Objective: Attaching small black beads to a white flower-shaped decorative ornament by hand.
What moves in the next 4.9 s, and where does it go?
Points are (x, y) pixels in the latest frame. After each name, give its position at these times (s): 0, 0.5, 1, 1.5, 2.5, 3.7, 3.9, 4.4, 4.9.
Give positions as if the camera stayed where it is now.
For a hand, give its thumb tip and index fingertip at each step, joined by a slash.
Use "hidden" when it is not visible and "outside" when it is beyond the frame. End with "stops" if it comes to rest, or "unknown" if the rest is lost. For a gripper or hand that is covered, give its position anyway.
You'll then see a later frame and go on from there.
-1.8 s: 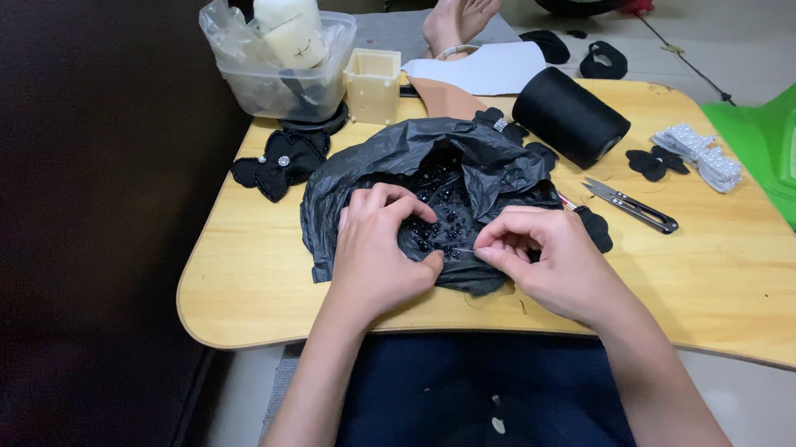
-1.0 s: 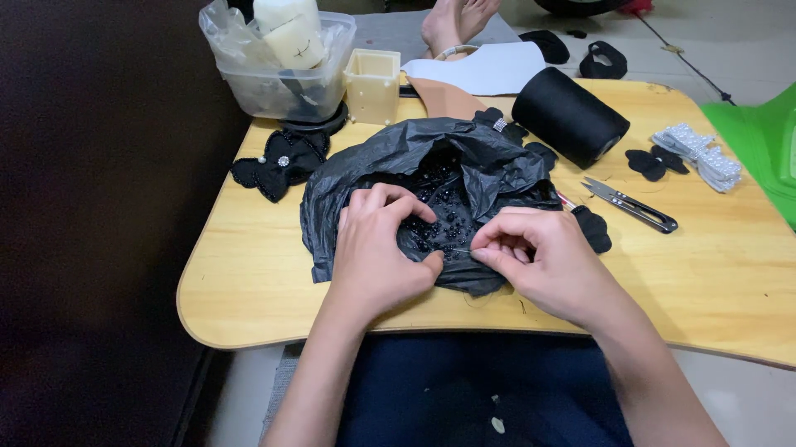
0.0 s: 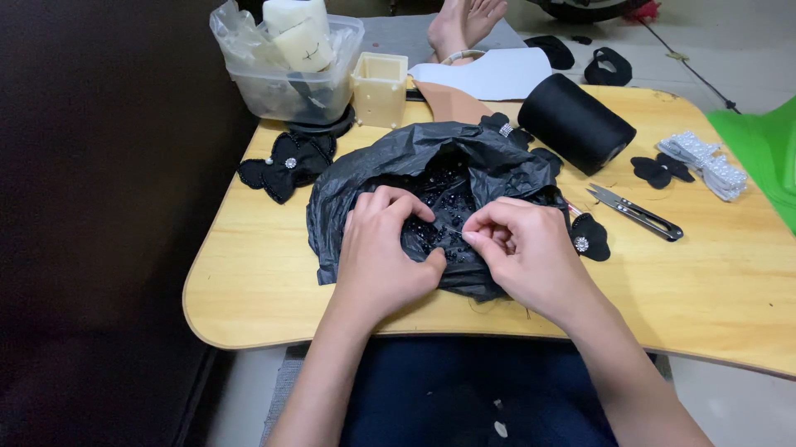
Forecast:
thin sewing needle with black thread: (455, 232) (454, 231) (453, 230) (453, 219) (446, 223) (431, 222) (431, 223) (433, 218) (436, 214)
left hand: (438, 256)/(429, 228) (438, 257)/(429, 227) (437, 256)/(428, 229) (426, 232)/(417, 211) (403, 212)/(413, 208) stops
right hand: (475, 234)/(467, 237) (476, 234)/(465, 238) (474, 234)/(466, 236) (471, 220)/(461, 220) (465, 224)/(455, 225) (447, 222)/(438, 226) (447, 223)/(437, 226) (437, 225)/(422, 227) (453, 214)/(444, 215)

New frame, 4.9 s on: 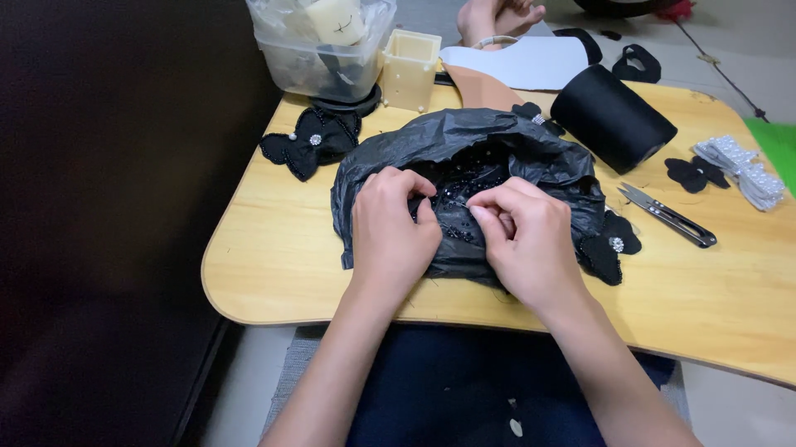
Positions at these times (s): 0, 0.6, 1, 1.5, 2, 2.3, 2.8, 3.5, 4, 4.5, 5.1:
black fabric flower ornament with rhinestone center: (611, 246) (611, 246) (611, 246) (611, 246) (611, 246) (611, 246) (526, 247) (477, 243) (511, 232) (520, 243) (520, 230)
thin sewing needle with black thread: (460, 204) (458, 206) (458, 203) (543, 167) (673, 132) (776, 104) hidden hidden hidden hidden (535, 189)
left hand: (421, 204)/(430, 197) (421, 205)/(432, 198) (422, 202)/(429, 196) (539, 164)/(548, 156) (560, 191)/(567, 198) (618, 198)/(619, 205) (577, 178)/(572, 197) (515, 196)/(517, 204) (572, 260)/(546, 230) (544, 218)/(543, 220) (531, 197)/(522, 194)
right hand: (477, 206)/(468, 206) (474, 210)/(464, 209) (471, 207)/(464, 205) (538, 171)/(549, 176) (581, 155)/(576, 161) (773, 103)/(738, 116) (728, 110)/(708, 122) (528, 173)/(512, 215) (549, 168)/(546, 201) (545, 179)/(542, 208) (544, 191)/(552, 195)

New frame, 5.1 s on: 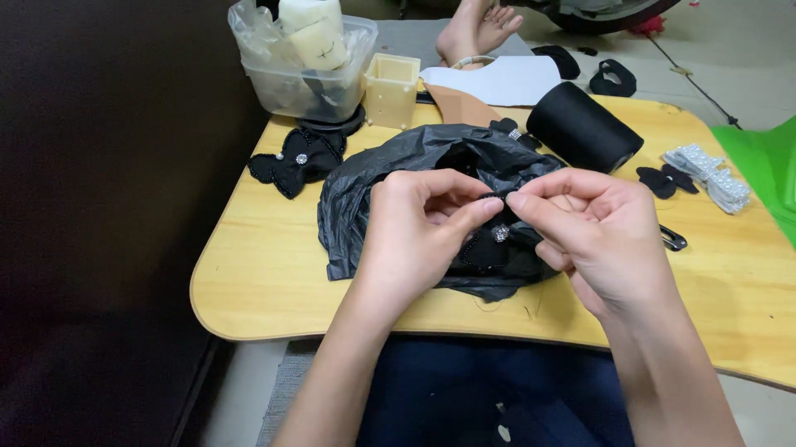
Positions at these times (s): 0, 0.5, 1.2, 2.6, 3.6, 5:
black fabric flower ornament with rhinestone center: (498, 237) (504, 236) (508, 233) (481, 241) (318, 196) (360, 197)
thin sewing needle with black thread: (507, 197) (513, 190) (515, 186) (478, 197) hidden hidden
left hand: (504, 205)/(495, 202) (503, 201)/(500, 202) (499, 198)/(502, 197) (471, 200)/(479, 206) (297, 167)/(303, 163) (336, 166)/(340, 156)
right hand: (516, 199)/(524, 202) (519, 193)/(525, 187) (519, 190)/(529, 188) (489, 202)/(482, 198) (464, 226)/(459, 223) (541, 113)/(522, 132)

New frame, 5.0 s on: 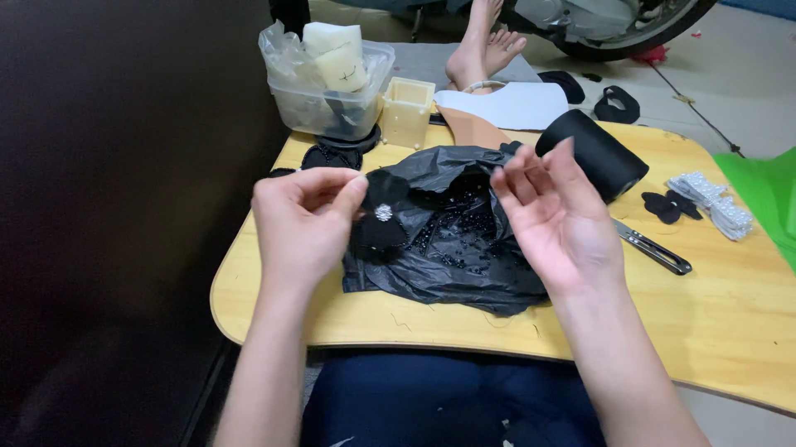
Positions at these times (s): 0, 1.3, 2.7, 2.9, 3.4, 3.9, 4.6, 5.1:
black fabric flower ornament with rhinestone center: (381, 215) (447, 229) (447, 224) (450, 225) (464, 224) (503, 247) (456, 247) (451, 264)
thin sewing needle with black thread: hidden (451, 197) (455, 194) (458, 195) (461, 182) hidden hidden hidden
left hand: (358, 184)/(363, 175) (438, 195)/(443, 193) (440, 194)/(444, 193) (446, 194)/(450, 199) (459, 205)/(465, 202) (500, 233)/(497, 234) (458, 212)/(461, 216) (472, 246)/(467, 227)
right hand: (558, 143)/(539, 159) (457, 205)/(451, 215) (463, 201)/(456, 210) (467, 201)/(459, 209) (470, 193)/(503, 190) (556, 157)/(552, 162) (556, 169)/(550, 190) (526, 187)/(514, 186)

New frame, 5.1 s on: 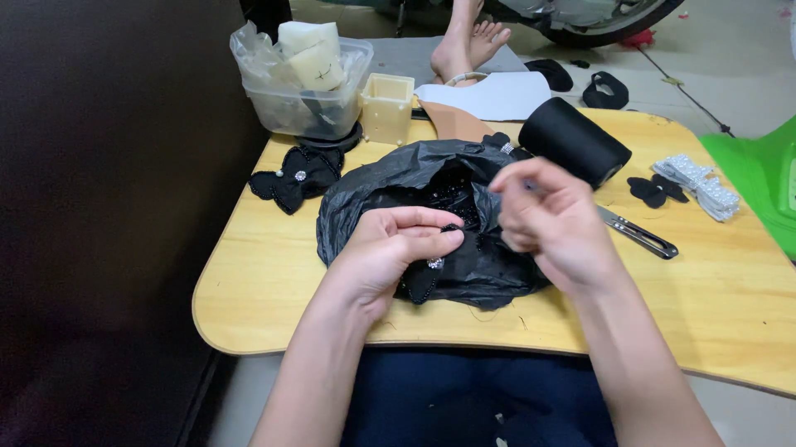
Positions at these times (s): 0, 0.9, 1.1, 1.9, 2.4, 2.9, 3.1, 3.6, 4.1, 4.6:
black fabric flower ornament with rhinestone center: (438, 261) (438, 252) (438, 253) (444, 255) (444, 256) (444, 258) (448, 259) (436, 249) (438, 257) (404, 249)
thin sewing needle with black thread: hidden (470, 221) (469, 225) (473, 229) (475, 230) (471, 223) (468, 221) (453, 212) (517, 181) (585, 149)
left hand: (457, 241)/(453, 223) (455, 228)/(453, 199) (454, 230)/(455, 199) (459, 231)/(460, 199) (462, 233)/(462, 203) (460, 234)/(457, 209) (460, 233)/(457, 224) (455, 223)/(455, 218) (461, 236)/(457, 231) (426, 224)/(427, 217)
right hand: (507, 180)/(495, 180) (479, 208)/(472, 210) (478, 210)/(472, 211) (479, 212)/(474, 213) (479, 214)/(474, 215) (471, 217)/(469, 213) (468, 218)/(464, 214) (468, 214)/(456, 177) (458, 209)/(453, 208) (575, 163)/(562, 170)

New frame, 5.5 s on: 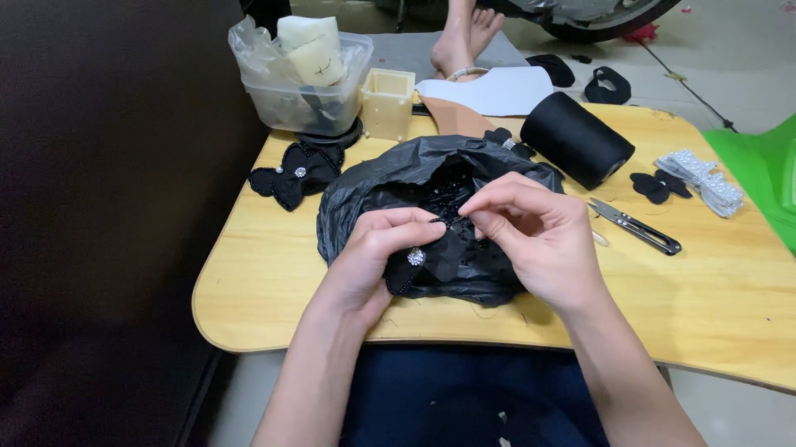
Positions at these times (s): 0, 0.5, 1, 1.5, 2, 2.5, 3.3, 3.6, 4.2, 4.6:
black fabric flower ornament with rhinestone center: (420, 257) (430, 260) (432, 261) (429, 261) (435, 258) (434, 260) (436, 259) (451, 251) (444, 202) (476, 218)
left hand: (441, 231)/(448, 231) (452, 233)/(457, 235) (453, 235)/(457, 239) (452, 235)/(454, 240) (457, 232)/(462, 236) (456, 234)/(460, 239) (459, 232)/(467, 234) (472, 220)/(475, 223) (443, 175)/(439, 179) (475, 185)/(474, 182)
right hand: (468, 208)/(465, 207) (480, 206)/(475, 210) (482, 210)/(474, 214) (478, 210)/(471, 215) (481, 207)/(476, 212) (480, 210)/(476, 214) (476, 212)/(464, 213) (476, 234)/(474, 213) (553, 166)/(536, 185) (492, 201)/(494, 198)

